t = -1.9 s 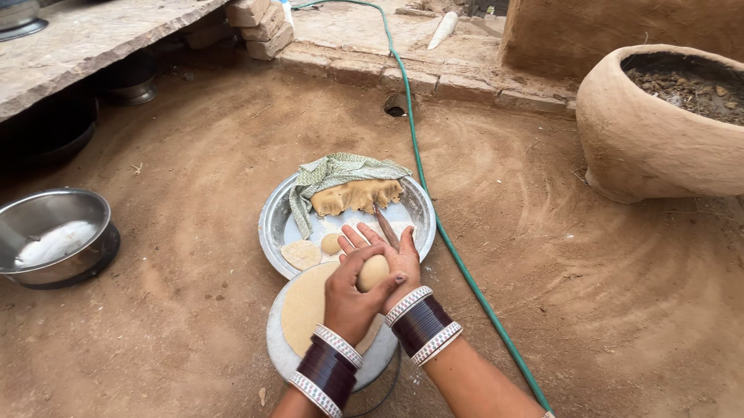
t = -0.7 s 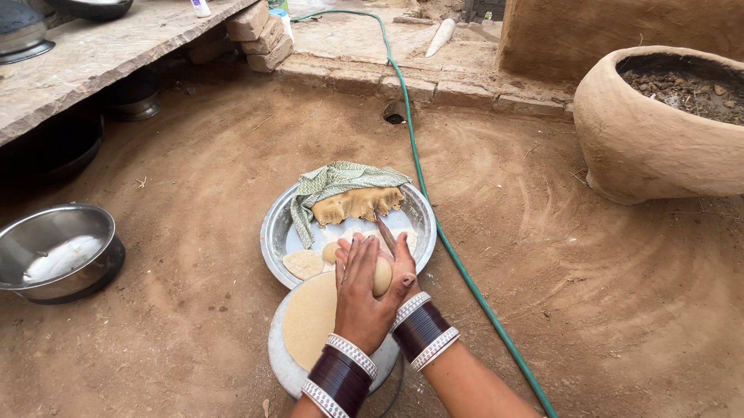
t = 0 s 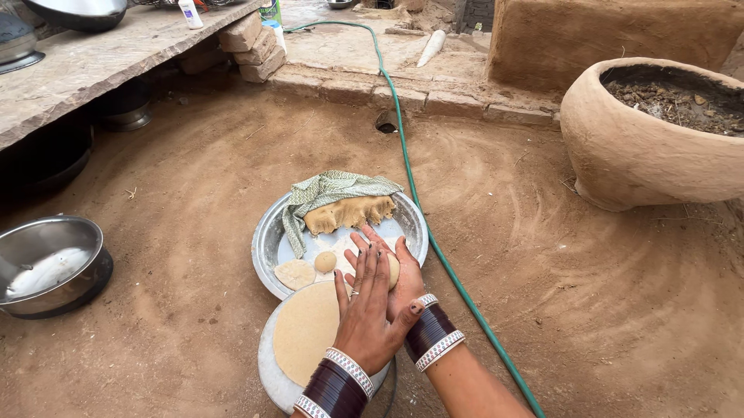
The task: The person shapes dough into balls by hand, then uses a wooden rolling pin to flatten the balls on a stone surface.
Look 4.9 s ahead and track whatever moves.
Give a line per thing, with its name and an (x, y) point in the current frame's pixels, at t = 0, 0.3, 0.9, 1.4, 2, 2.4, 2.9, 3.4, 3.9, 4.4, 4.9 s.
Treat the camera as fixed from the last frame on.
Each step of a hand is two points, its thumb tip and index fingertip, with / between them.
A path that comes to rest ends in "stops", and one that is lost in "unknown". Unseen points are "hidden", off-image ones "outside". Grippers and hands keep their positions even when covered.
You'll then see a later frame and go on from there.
round dough ball: (389, 269) (354, 266) (343, 252) (366, 262) stops
large rolled flatbread: (309, 330) (309, 330) (309, 330) (309, 330) (309, 330) (309, 330) (309, 330) (309, 330) (298, 279) (273, 266) (254, 242)
small flat steel plate: hidden hidden hidden hidden hidden hidden (193, 351) (180, 320) stops
left hand: (420, 303)/(376, 251) (317, 256)/(350, 251) (292, 227)/(339, 240) (302, 225)/(330, 227) (239, 309)/(250, 317) (185, 363)/(189, 368) (188, 316)/(184, 303) (326, 293)/(341, 275) (339, 301)/(341, 290) (304, 346)/(311, 343) (302, 253)/(314, 237)
right hand: (408, 237)/(366, 229) (408, 234)/(361, 235) (411, 226)/(378, 230) (416, 236)/(385, 236) (230, 300)/(228, 290) (210, 343)/(222, 341) (225, 342)/(252, 325) (328, 323)/(304, 322) (336, 336)/(296, 340) (348, 278)/(322, 275) (342, 242)/(330, 230)

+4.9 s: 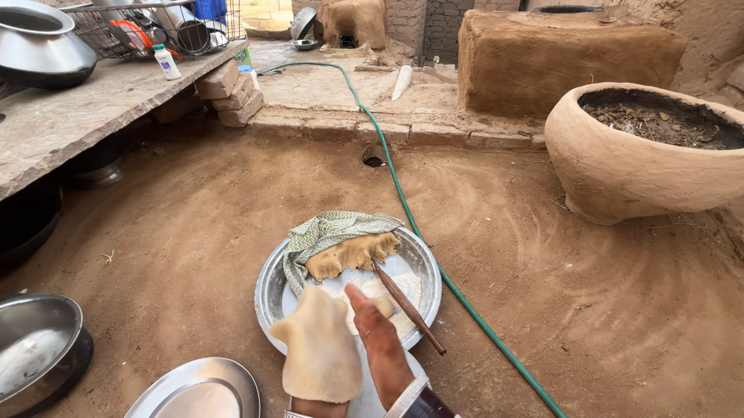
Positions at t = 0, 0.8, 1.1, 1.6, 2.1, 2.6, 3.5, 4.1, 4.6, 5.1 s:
large rolled flatbread: (317, 346) (376, 348) (310, 357) (295, 366) outside outside outside hidden hidden hidden
wooden rolling pin: (406, 304) (406, 304) (406, 304) (406, 304) (406, 304) (406, 304) (406, 304) (406, 304) (406, 304) (394, 269)
small flat steel plate: (198, 397) (198, 397) (198, 397) (198, 397) (198, 397) (198, 397) outside hidden hidden hidden
left hand: (316, 314)/(325, 292) (332, 313)/(328, 280) (348, 312)/(346, 308) (238, 347)/(231, 338) outside outside (191, 377)/(192, 356) outside (322, 312)/(325, 304) (314, 312)/(316, 308)
right hand: (371, 302)/(350, 287) (332, 319)/(342, 316) (338, 328)/(335, 292) (296, 358)/(271, 335) (204, 402)/(164, 412) (244, 396)/(247, 399) (197, 402)/(215, 369) outside/(192, 408) (359, 297)/(359, 285) (407, 313)/(391, 282)

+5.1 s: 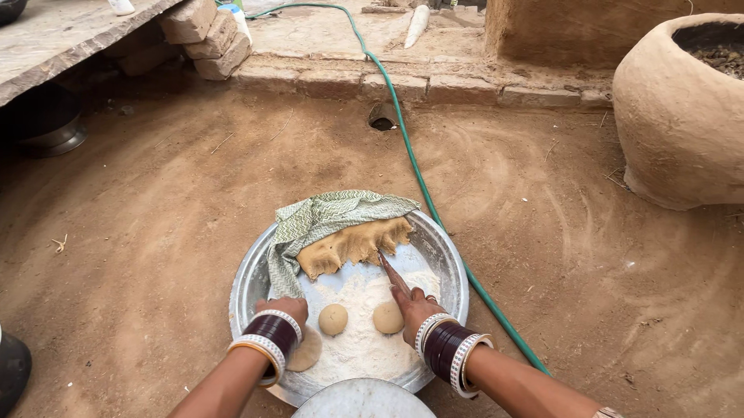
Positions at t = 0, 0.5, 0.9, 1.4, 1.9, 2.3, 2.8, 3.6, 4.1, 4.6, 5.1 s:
flattened dough disc: (302, 348) (365, 278) (365, 282) (366, 287) outside outside stops
wooden rolling pin: (402, 288) (437, 279) (430, 257) (408, 255) (390, 320) outside outside outside outside outside outside
left hand: (297, 322)/(300, 316) (354, 281)/(354, 276) (355, 290)/(365, 260) (354, 301)/(354, 289) outside/(341, 407) outside/(203, 411) (254, 412)/(208, 386) outside outside outside outside/(218, 404)
right hand: (415, 330)/(396, 287) (444, 294)/(450, 272) (459, 276)/(461, 257) (434, 277)/(433, 254) (445, 327)/(425, 291) outside/(393, 389) (386, 356)/(386, 292) (423, 396)/(418, 353) outside (459, 401)/outside (441, 380)/(475, 403)

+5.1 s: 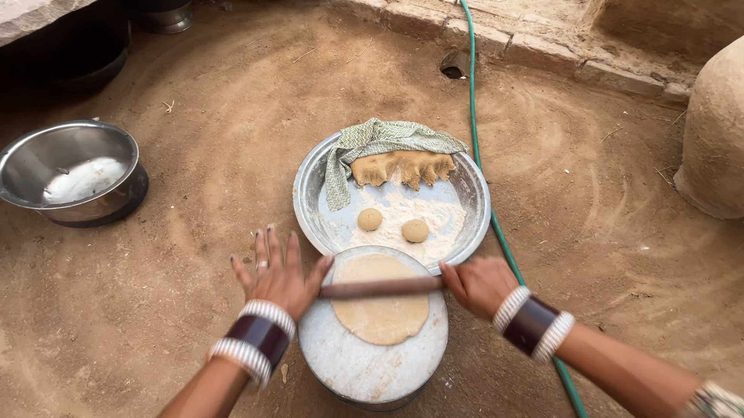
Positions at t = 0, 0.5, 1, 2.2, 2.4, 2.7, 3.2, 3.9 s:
flattened dough disc: (380, 301) (380, 301) (380, 301) (380, 301) (380, 301) (380, 301) (380, 301) (417, 323)
wooden rolling pin: (381, 288) (372, 263) (372, 258) (380, 273) (380, 288) (380, 304) (391, 340) (402, 373)
left hand: (326, 256)/(286, 232) (318, 228)/(283, 209) (306, 224)/(274, 214) (322, 232)/(283, 202) (323, 246)/(284, 213) (320, 266)/(285, 230) (341, 329)/(305, 283) (414, 282)/(413, 285)
right hand: (444, 266)/(464, 292) (430, 236)/(453, 265) (436, 223)/(457, 250) (448, 244)/(466, 272) (444, 268)/(459, 289) (442, 280)/(449, 265) (451, 351)/(463, 312) (458, 383)/(473, 353)

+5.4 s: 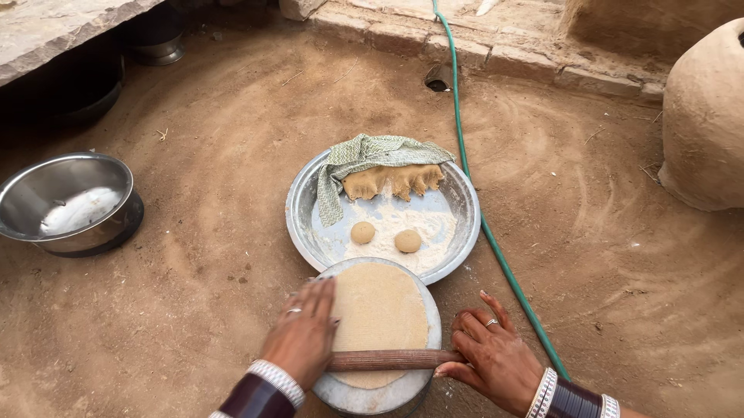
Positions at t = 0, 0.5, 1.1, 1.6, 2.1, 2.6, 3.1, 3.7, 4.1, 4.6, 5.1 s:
flattened dough disc: (375, 320) (399, 340) (360, 314) (360, 314) (360, 314) (360, 314) (392, 318) (370, 304) stops
wooden rolling pin: (384, 360) (388, 398) (372, 369) (361, 312) (362, 304) (377, 357) (373, 351) (369, 344) (370, 314) (366, 314) (410, 221)
left hand: (332, 316)/(325, 273) (413, 307)/(409, 299) (285, 338)/(273, 362) (275, 270)/(270, 297) (293, 266)/(258, 243) (357, 294)/(343, 263) (388, 294)/(390, 294) (285, 326)/(275, 334) (285, 298)/(279, 315) (282, 317)/(277, 331) (320, 240)/(289, 211)
right hand: (441, 376)/(464, 357) (453, 401)/(469, 371) (449, 376)/(467, 362) (427, 290)/(443, 310) (423, 259)/(430, 250) (442, 370)/(467, 354) (452, 372)/(468, 375) (441, 331)/(459, 332) (442, 289)/(450, 305) (423, 296)/(443, 303) (449, 265)/(464, 268)

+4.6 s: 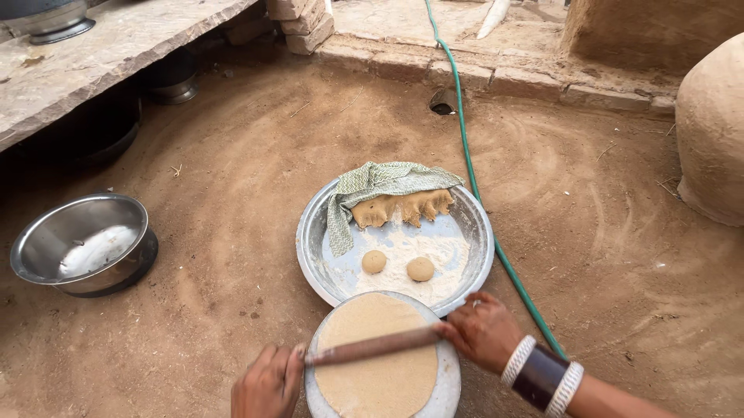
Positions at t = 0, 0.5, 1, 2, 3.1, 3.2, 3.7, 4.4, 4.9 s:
round dough ball: (421, 269) (421, 269) (422, 271) (410, 273) (413, 255) (413, 255) (413, 255) (412, 263) (411, 266)
wooden rolling pin: (379, 345) (419, 248) (416, 232) (386, 236) (376, 233) stops
left hand: (294, 351)/(290, 365) (330, 271)/(299, 243) (418, 270)/(421, 262) (403, 283)/(404, 270) (414, 256)/(408, 256) stops
right hand: (436, 325)/(457, 332) (461, 292)/(477, 294) (452, 256)/(463, 249) (434, 237)/(428, 246) (430, 211)/(426, 237) (424, 211)/(424, 236) (433, 215)/(428, 240) (426, 216)/(426, 240) (427, 223)/(426, 247)

